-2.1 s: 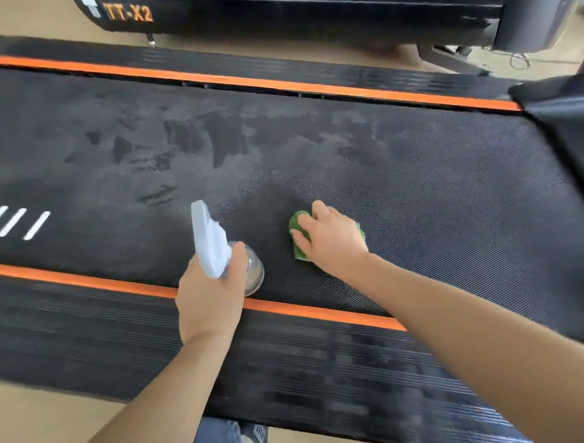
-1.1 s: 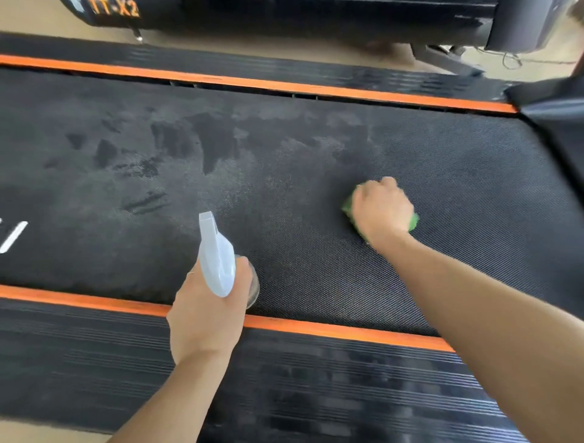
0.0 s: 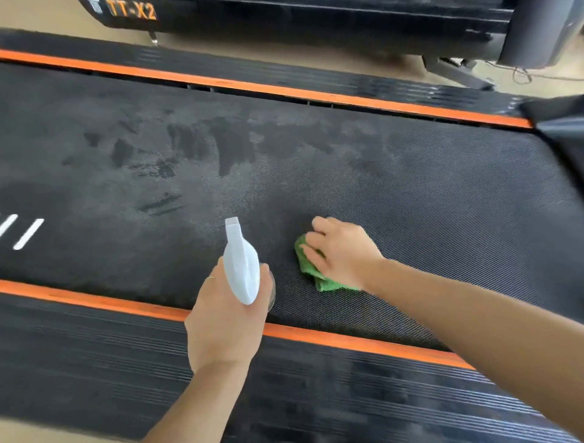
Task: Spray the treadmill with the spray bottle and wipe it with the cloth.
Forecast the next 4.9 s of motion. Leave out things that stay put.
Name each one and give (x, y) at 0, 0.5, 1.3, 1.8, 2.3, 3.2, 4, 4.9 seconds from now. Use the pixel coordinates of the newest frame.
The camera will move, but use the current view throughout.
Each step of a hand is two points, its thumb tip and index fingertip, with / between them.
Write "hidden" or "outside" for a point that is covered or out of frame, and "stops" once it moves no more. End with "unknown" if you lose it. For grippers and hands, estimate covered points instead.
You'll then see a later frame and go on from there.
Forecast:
clear spray bottle with white nozzle: (246, 272) (247, 272) (246, 271) (247, 270) (236, 270) (138, 252) stops
green cloth: (325, 264) (350, 301) (350, 297) (335, 301) (318, 226) (263, 292) (245, 294) (226, 232)
left hand: (256, 262)/(248, 283) (259, 261)/(252, 278) (259, 262)/(247, 274) (259, 264)/(248, 277) (251, 258)/(243, 266) (157, 245)/(141, 248) (153, 246)/(140, 252) (150, 244)/(139, 249)
right hand: (305, 240)/(318, 247) (325, 290)/(339, 298) (321, 280)/(339, 287) (313, 285)/(329, 295) (300, 198)/(309, 213) (238, 276)/(257, 284) (214, 279)/(234, 282) (204, 203)/(213, 212)

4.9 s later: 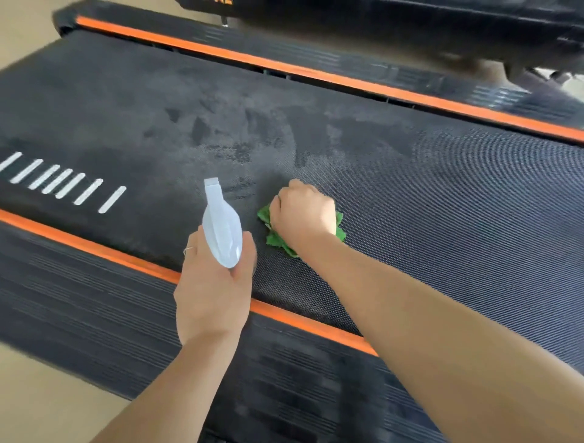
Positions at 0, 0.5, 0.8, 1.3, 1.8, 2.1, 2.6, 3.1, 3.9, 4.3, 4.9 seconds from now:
clear spray bottle with white nozzle: (224, 234) (226, 235) (227, 237) (225, 235) (224, 233) (226, 232) (210, 248) (143, 406) (221, 369) (237, 364) (209, 324)
green cloth: (297, 227) (334, 202) (436, 223) (359, 219) (335, 296) (326, 275) (351, 300) (420, 314) (429, 314) stops
left hand: (239, 229)/(223, 231) (248, 229)/(264, 221) (242, 229)/(224, 233) (241, 228)/(225, 233) (241, 230)/(225, 236) (240, 230)/(219, 234) (227, 232)/(226, 217) (212, 349)/(205, 355) (268, 313)/(261, 338) (284, 305)/(275, 332) (229, 256)/(224, 280)
right hand: (281, 193)/(287, 203) (327, 175)/(328, 184) (429, 189)/(429, 203) (348, 188)/(354, 201) (310, 287)/(328, 295) (296, 245)/(312, 256) (327, 280)/(341, 293) (407, 275)/(415, 287) (419, 274)/(420, 285) (419, 273)/(420, 285) (420, 275)/(420, 291)

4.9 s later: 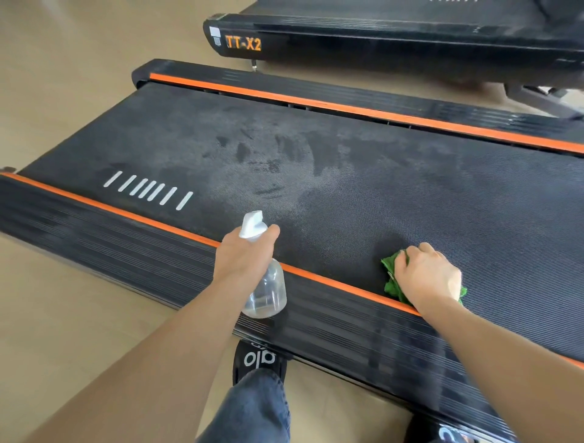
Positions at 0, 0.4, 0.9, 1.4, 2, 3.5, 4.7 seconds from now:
clear spray bottle with white nozzle: (260, 268) (274, 262) (288, 251) (307, 246) (238, 213) (244, 213) (206, 199)
green cloth: (416, 280) (394, 275) (395, 273) (395, 274) (352, 261) (321, 207) (292, 178)
left hand: (273, 225)/(268, 243) (283, 222)/(280, 237) (297, 212)/(294, 227) (320, 204)/(313, 218) (248, 186)/(241, 190) (256, 203)/(247, 208) (215, 191)/(213, 204)
right hand: (406, 248)/(409, 263) (379, 246)/(385, 258) (379, 245)/(385, 256) (379, 246)/(385, 259) (337, 239)/(347, 250) (308, 189)/(316, 200) (282, 159)/(288, 164)

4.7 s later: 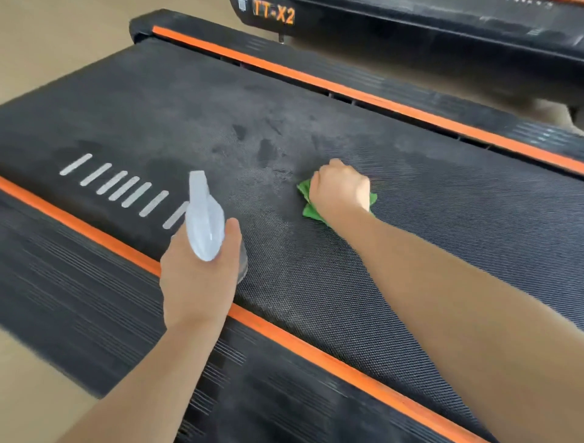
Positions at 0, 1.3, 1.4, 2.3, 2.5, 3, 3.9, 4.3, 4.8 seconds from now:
clear spray bottle with white nozzle: (211, 229) (221, 232) stops
green cloth: (332, 199) (325, 295) (323, 266) (287, 247) (320, 318) (303, 296) (362, 342) (286, 283) (316, 326)
left hand: (228, 218)/(221, 236) (234, 221)/(223, 229) (233, 221)/(222, 231) (236, 220)/(221, 229) (233, 219)/(222, 226) stops
right hand: (324, 171)/(328, 179) (302, 264)/(316, 280) (304, 234)/(317, 252) (263, 217)/(276, 233) (303, 293)/(319, 305) (275, 269)/(291, 280) (344, 311)/(363, 325) (291, 286)/(288, 263) (318, 329)/(302, 329)

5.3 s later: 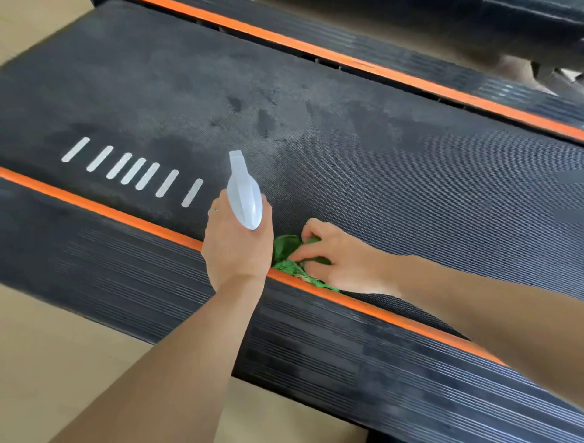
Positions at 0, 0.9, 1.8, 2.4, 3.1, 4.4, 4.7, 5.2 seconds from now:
clear spray bottle with white nozzle: (245, 200) (242, 203) (222, 294) (206, 288) (230, 239) (205, 234) (199, 211) (173, 191)
green cloth: (301, 261) (347, 283) (378, 245) (379, 244) (379, 244) (380, 244) (356, 244) (300, 234)
left hand: (255, 191)/(237, 196) (258, 194)/(244, 201) (273, 254)/(262, 273) (248, 249)/(234, 273) (251, 193)/(241, 217) (217, 182)/(208, 203) (204, 156)/(198, 163) (187, 172)/(183, 186)
right hand: (301, 262)/(285, 262) (356, 284)/(343, 290) (361, 215)/(377, 215) (360, 216)/(377, 216) (360, 217)/(378, 215) (361, 218)/(378, 220) (334, 223)/(348, 223) (271, 216)/(282, 217)

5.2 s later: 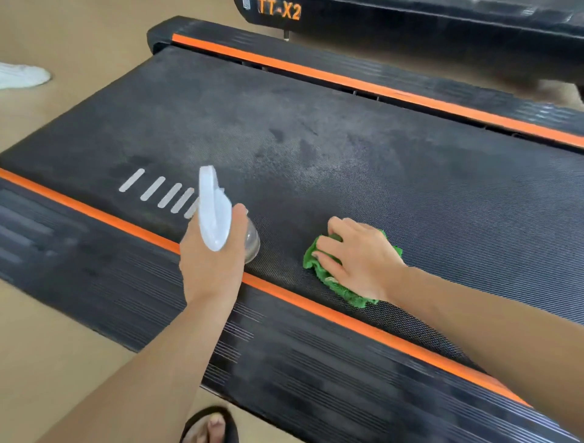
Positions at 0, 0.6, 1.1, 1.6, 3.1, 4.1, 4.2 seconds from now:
clear spray bottle with white nozzle: (224, 222) (231, 207) (231, 209) (233, 209) (237, 211) (223, 205) (200, 194)
green cloth: (348, 267) (326, 262) (318, 186) (313, 211) (318, 207) (284, 212) (284, 247)
left hand: (240, 203)/(233, 217) (253, 205)/(234, 207) (252, 205)/(235, 206) (251, 204)/(231, 200) (250, 206)/(232, 205) (235, 194)/(226, 201) (210, 179)/(203, 183)
right hand: (318, 248)/(328, 248) (301, 239)/(313, 242) (300, 158)/(307, 166) (295, 181)/(306, 189) (301, 176)/(312, 186) (261, 182)/(272, 191) (256, 220)/(270, 230)

